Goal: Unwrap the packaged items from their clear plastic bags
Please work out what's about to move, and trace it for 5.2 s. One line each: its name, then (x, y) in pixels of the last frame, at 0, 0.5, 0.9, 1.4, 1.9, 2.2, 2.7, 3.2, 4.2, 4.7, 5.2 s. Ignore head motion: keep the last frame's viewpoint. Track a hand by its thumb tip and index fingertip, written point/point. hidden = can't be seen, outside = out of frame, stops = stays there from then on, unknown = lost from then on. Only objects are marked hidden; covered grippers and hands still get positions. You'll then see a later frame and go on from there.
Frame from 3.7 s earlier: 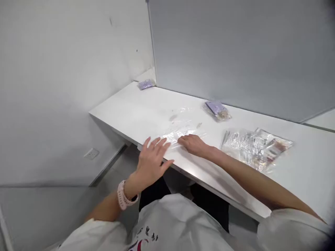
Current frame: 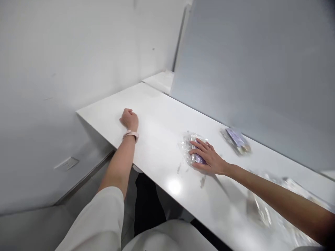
square purple patterned packet in clear wrap: (196, 151) (216, 178) (219, 163) (228, 162) stops
clear plastic bag with black print: (315, 227) (315, 227) (326, 243) (250, 207) (261, 207) (262, 205) (233, 194) (215, 178) (197, 175) (191, 161) (199, 160)
small clear packets of gold-brown items: hidden (285, 222) (285, 222) (285, 222) (280, 214) (275, 211) (273, 219) (272, 207) outside outside outside
silver foil packet: (307, 205) (307, 205) (307, 205) (307, 205) (307, 205) (307, 205) (307, 205) (307, 205) (307, 205) (307, 205) (295, 200)
gold and red sachet: (329, 228) (329, 228) (329, 228) (329, 228) (329, 228) (329, 228) (329, 228) (329, 228) (329, 228) (329, 228) (317, 217)
large clear plastic wrapper: (318, 218) (318, 218) (318, 218) (318, 218) (318, 218) (318, 218) (318, 218) (318, 218) (318, 218) (318, 218) (305, 210)
left hand: (131, 114)/(132, 111) (177, 136)/(176, 125) (230, 183)/(232, 170) (243, 187)/(227, 170) (233, 197)/(228, 167) (240, 194)/(238, 161) (232, 195)/(239, 175) (231, 206)/(229, 187) (174, 171)/(175, 171) (184, 170)/(188, 156) (229, 188)/(228, 166)
right hand: (192, 164)/(189, 155) outside/(330, 244) (294, 232)/(299, 216) (262, 247)/(244, 227) (282, 221)/(272, 212) (255, 218)/(249, 197) (251, 217)/(241, 204) (247, 205)/(243, 187) outside outside (300, 219)/(302, 219)

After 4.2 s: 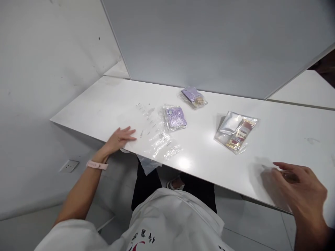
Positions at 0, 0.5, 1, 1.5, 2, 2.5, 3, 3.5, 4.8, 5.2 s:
clear plastic bag with black print: (152, 134) (149, 127) (156, 122) stops
small clear packets of gold-brown items: (285, 176) (288, 150) (290, 157) stops
silver foil packet: (229, 125) (229, 125) (225, 125) (221, 135) (225, 138) (209, 133) (214, 133) (219, 134) (210, 129) (230, 128)
gold and red sachet: (241, 135) (241, 135) (237, 130) (215, 144) (225, 148) hidden hidden hidden (221, 133) (234, 147)
large clear plastic wrapper: (236, 132) (236, 132) (231, 130) (222, 138) (235, 146) (212, 149) (212, 146) (213, 145) (196, 151) (201, 150)
left hand: (133, 137)/(138, 138) (147, 136)/(150, 125) (169, 132)/(169, 118) (210, 148)/(215, 143) (212, 154)/(216, 149) (214, 140)/(209, 136) (211, 138)/(213, 140) (204, 139)/(195, 129) (190, 135)/(184, 124) (174, 137)/(168, 126)
right hand: (274, 170)/(274, 165) (273, 143)/(276, 144) (229, 137)/(234, 137) (222, 157)/(219, 156) unknown

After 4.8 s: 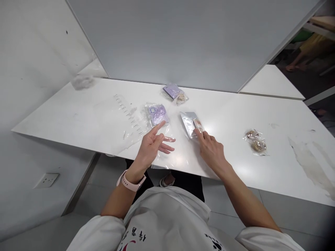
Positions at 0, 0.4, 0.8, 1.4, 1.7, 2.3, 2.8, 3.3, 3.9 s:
clear plastic bag with black print: (124, 121) (124, 121) (124, 121) (124, 121) (124, 121) (124, 121) (124, 121) (124, 121) (77, 127)
silver foil packet: (189, 123) (207, 121) (207, 121) (201, 116) (228, 106) (254, 132) stops
gold and red sachet: (198, 127) (210, 139) (210, 139) (199, 123) (231, 121) (277, 151) (277, 151) hidden hidden
large clear plastic wrapper: (175, 146) (180, 145) (179, 145) (180, 145) (186, 143) (192, 142) (183, 139) (138, 88) (118, 126)
left hand: (167, 132)/(164, 121) (153, 135)/(149, 125) (146, 137)/(140, 126) (144, 140)/(140, 130) (143, 140)/(139, 130) (140, 139)/(139, 138) (130, 140)/(129, 144) (103, 166)/(107, 172) (110, 150)/(118, 153)
right hand: (204, 144)/(197, 131) (229, 137)/(236, 127) (214, 146)/(216, 150) (204, 131)/(200, 116) (226, 120)/(229, 114) (281, 139)/(290, 138) (219, 143)/(236, 132) (183, 23)/(183, 31) (120, 137)/(116, 127)

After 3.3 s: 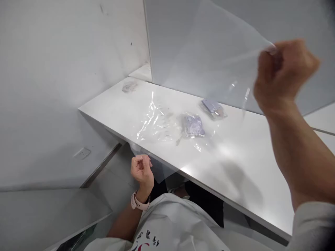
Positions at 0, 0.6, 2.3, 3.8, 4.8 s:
clear plastic bag with black print: (154, 120) (157, 121) (148, 117) (159, 143) (155, 132)
large clear plastic wrapper: (204, 98) (160, 124) hidden hidden hidden
left hand: (146, 156)/(147, 162) (149, 143)/(153, 149) (148, 100)/(149, 95) (152, 132)/(160, 122) (143, 122)/(147, 122)
right hand: (272, 48)/(261, 54) (159, 135)/(156, 125) (156, 62)/(148, 58) (167, 130)/(166, 122) (163, 131)/(162, 129)

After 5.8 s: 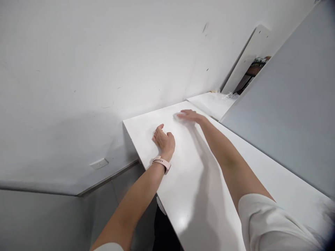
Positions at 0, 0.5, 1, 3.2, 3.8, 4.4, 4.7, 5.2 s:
clear plastic bag with black print: (186, 116) (191, 124) hidden hidden hidden hidden hidden hidden
thin crinkled clear plastic bag: (201, 159) (200, 174) outside outside outside outside outside hidden
left hand: (167, 134)/(164, 125) (184, 133)/(176, 120) (224, 164)/(214, 145) unknown

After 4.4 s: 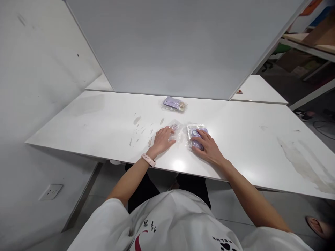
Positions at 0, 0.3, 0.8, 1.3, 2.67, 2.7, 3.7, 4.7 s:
square purple patterned packet in clear wrap: (198, 136) (217, 134) stops
thin crinkled clear plastic bag: (173, 131) (178, 133) (177, 135) (174, 142) (172, 146) (172, 146) (170, 148) (165, 146)
small dark red packet: hidden hidden hidden hidden (166, 143) (166, 144) hidden (176, 139)
left hand: (174, 140)/(175, 135) (176, 144)/(176, 136) (170, 133)/(168, 136) (169, 133)/(168, 134) (166, 135)/(163, 138) (165, 134)/(163, 138) (151, 124)/(152, 133) (140, 126)/(144, 133)
right hand: (194, 146)/(192, 140) (202, 143)/(201, 139) (187, 129)/(186, 136) (185, 145)/(183, 139) (176, 143)/(175, 139) (173, 147)/(171, 142) (189, 132)/(192, 133) (188, 121)/(186, 117)

